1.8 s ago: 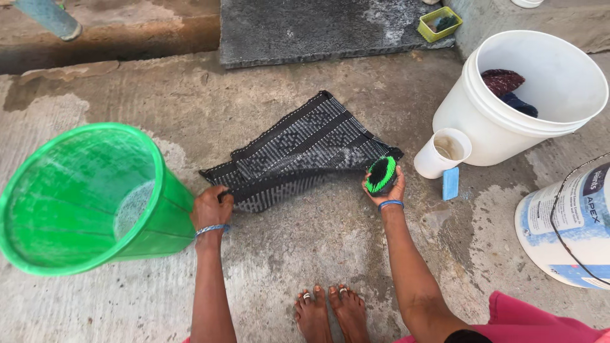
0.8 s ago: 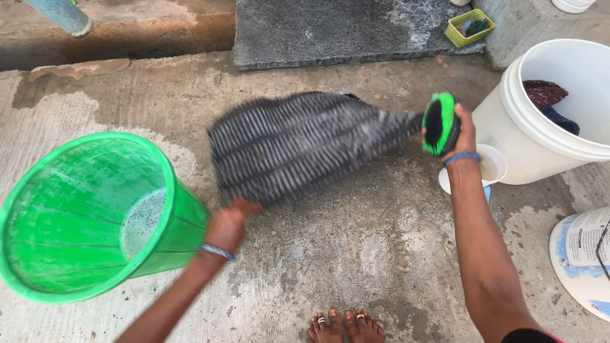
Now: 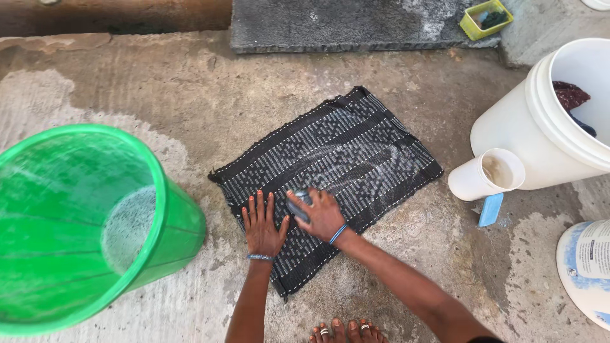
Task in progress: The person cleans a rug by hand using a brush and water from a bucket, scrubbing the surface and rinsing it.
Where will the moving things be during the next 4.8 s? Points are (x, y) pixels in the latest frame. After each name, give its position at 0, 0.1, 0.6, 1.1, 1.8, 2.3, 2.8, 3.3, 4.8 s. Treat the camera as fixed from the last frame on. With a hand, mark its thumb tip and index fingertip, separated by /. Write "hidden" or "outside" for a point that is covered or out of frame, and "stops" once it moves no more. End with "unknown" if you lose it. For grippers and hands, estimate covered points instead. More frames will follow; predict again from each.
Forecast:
green-bristled scrub brush: (300, 203) (330, 176) (287, 180) (307, 136) (237, 159) (288, 119) (338, 115) (327, 153) (396, 209)
left hand: (287, 216)/(268, 193) (285, 214)/(261, 192) (286, 211)/(259, 191) (288, 210)/(261, 189) (288, 211)/(260, 192) (286, 210)/(260, 189) (286, 210)/(260, 190) (285, 212)/(258, 192) (291, 242)/(275, 213)
right hand: (303, 212)/(299, 182) (330, 188)/(328, 163) (287, 190)/(286, 163) (301, 148)/(307, 128) (238, 167)/(235, 145) (280, 126)/(286, 107) (321, 125)/(328, 100) (315, 166)/(324, 148) (373, 206)/(386, 184)

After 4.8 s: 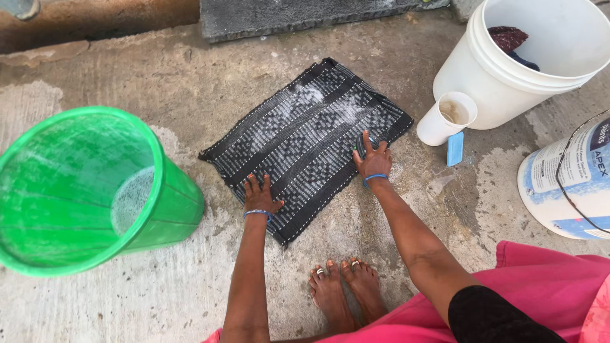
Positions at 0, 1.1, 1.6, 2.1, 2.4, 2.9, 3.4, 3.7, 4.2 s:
black and grey patterned rug: (307, 146) (307, 146) (307, 146) (307, 146) (307, 146) (307, 146) (306, 145) (306, 157) (285, 138)
green-bristled scrub brush: (370, 152) (291, 192) (264, 191) (207, 142) (295, 124) (360, 158) (414, 186) (408, 183) (408, 183)
left hand: (282, 198)/(264, 175) (261, 174)/(259, 175) (307, 235)/(313, 209) (301, 228)/(303, 204) (299, 225)/(302, 199) (314, 218)/(311, 200) (325, 180)/(326, 174) (280, 192)/(279, 189) (215, 136)/(222, 122)
right hand: (349, 154)/(358, 132) (286, 207)/(273, 186) (264, 201)/(245, 185) (207, 154)/(191, 130) (285, 134)/(291, 121) (347, 164)/(357, 139) (380, 178)/(398, 150) (342, 205)/(333, 179) (353, 123)/(359, 120)

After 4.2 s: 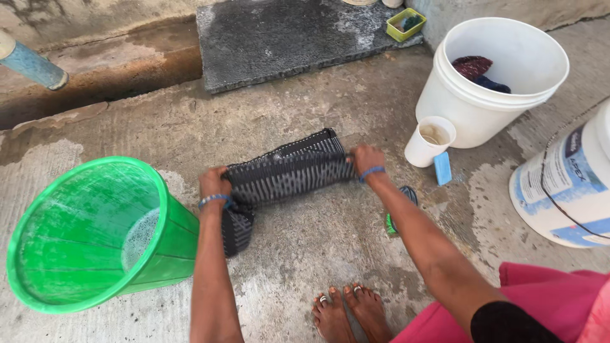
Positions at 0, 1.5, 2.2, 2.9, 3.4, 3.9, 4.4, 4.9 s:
green-bristled scrub brush: (402, 208) (398, 213) (363, 159) (346, 145) (333, 142) (295, 165) (267, 181) (281, 147)
left hand: (219, 179)/(225, 166) (291, 240)/(285, 233) (278, 212)/(260, 195) stops
right hand: (346, 158)/(351, 155) (381, 208)/(412, 187) (353, 169)/(350, 145) (332, 151)/(332, 128) (323, 152)/(317, 128) (290, 177)/(282, 154) (269, 179)/(265, 157) (277, 159)/(275, 137)

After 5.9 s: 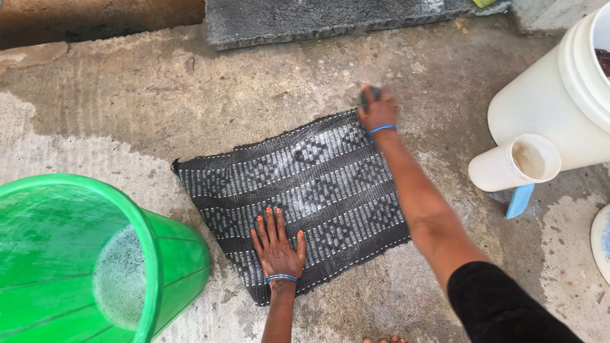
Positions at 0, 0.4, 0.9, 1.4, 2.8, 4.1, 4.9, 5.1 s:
green-bristled scrub brush: (370, 97) (273, 179) (301, 162) (360, 134) (326, 251) (318, 255) (402, 168) (364, 179)
right hand: (350, 112)/(357, 84) (274, 191)/(263, 164) (298, 181)/(297, 156) (349, 146)/(353, 122) (325, 261)/(322, 233) (319, 270)/(314, 243) (384, 183)/(387, 156) (353, 194)/(358, 167)

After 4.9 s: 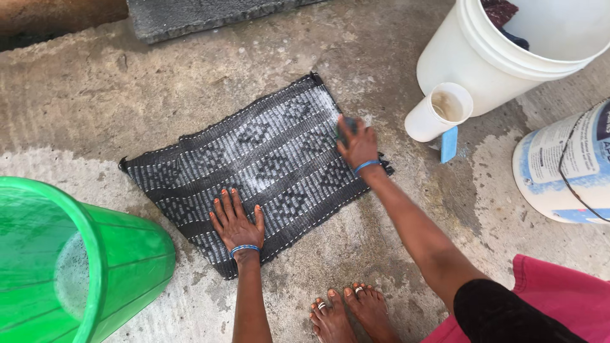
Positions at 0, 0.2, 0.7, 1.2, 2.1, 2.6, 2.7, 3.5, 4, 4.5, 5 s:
black and grey patterned rug: (257, 171) (257, 171) (257, 171) (257, 171) (257, 171) (257, 171) (257, 171) (257, 171) (257, 171) (279, 173) (257, 182)
green-bristled scrub brush: (348, 131) (315, 145) (330, 110) (315, 100) (250, 137) (309, 86) (312, 97) (317, 177) (333, 201) (330, 245) (345, 178)
left hand: (256, 206)/(232, 189) (257, 205)/(233, 188) (258, 205)/(234, 188) (257, 204)/(233, 187) (258, 202)/(234, 186) (258, 203)/(234, 186) (258, 204)/(234, 187) (264, 209)/(231, 191) (263, 266)/(263, 230) (257, 220)/(260, 209) (272, 221)/(264, 204)
right hand: (335, 147)/(332, 121) (307, 162)/(307, 135) (318, 125)/(318, 98) (306, 119)/(297, 94) (254, 151)/(244, 128) (298, 89)/(301, 59) (301, 102)/(301, 69) (313, 195)/(306, 158) (331, 222)/(324, 184) (326, 263)/(307, 222) (348, 193)/(335, 157)

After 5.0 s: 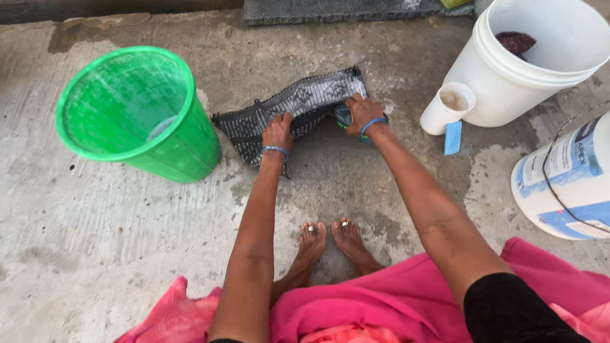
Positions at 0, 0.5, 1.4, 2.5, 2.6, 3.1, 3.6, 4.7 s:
black and grey patterned rug: (289, 116) (298, 105) outside (332, 55) stops
green-bristled scrub brush: (351, 121) (354, 77) outside (283, 119) (281, 102) (276, 119) (267, 103) (277, 78)
left hand: (290, 134)/(288, 118) (268, 130)/(263, 129) outside (306, 162)/(303, 142) (307, 162)/(303, 143) (309, 154)/(305, 134) (308, 157)/(305, 137) (308, 159)/(298, 139)
right hand: (351, 132)/(347, 103) (364, 83)/(344, 64) outside (283, 131)/(270, 111) (283, 117)/(270, 97) (274, 129)/(260, 110) (267, 119)/(255, 100) (273, 91)/(268, 70)

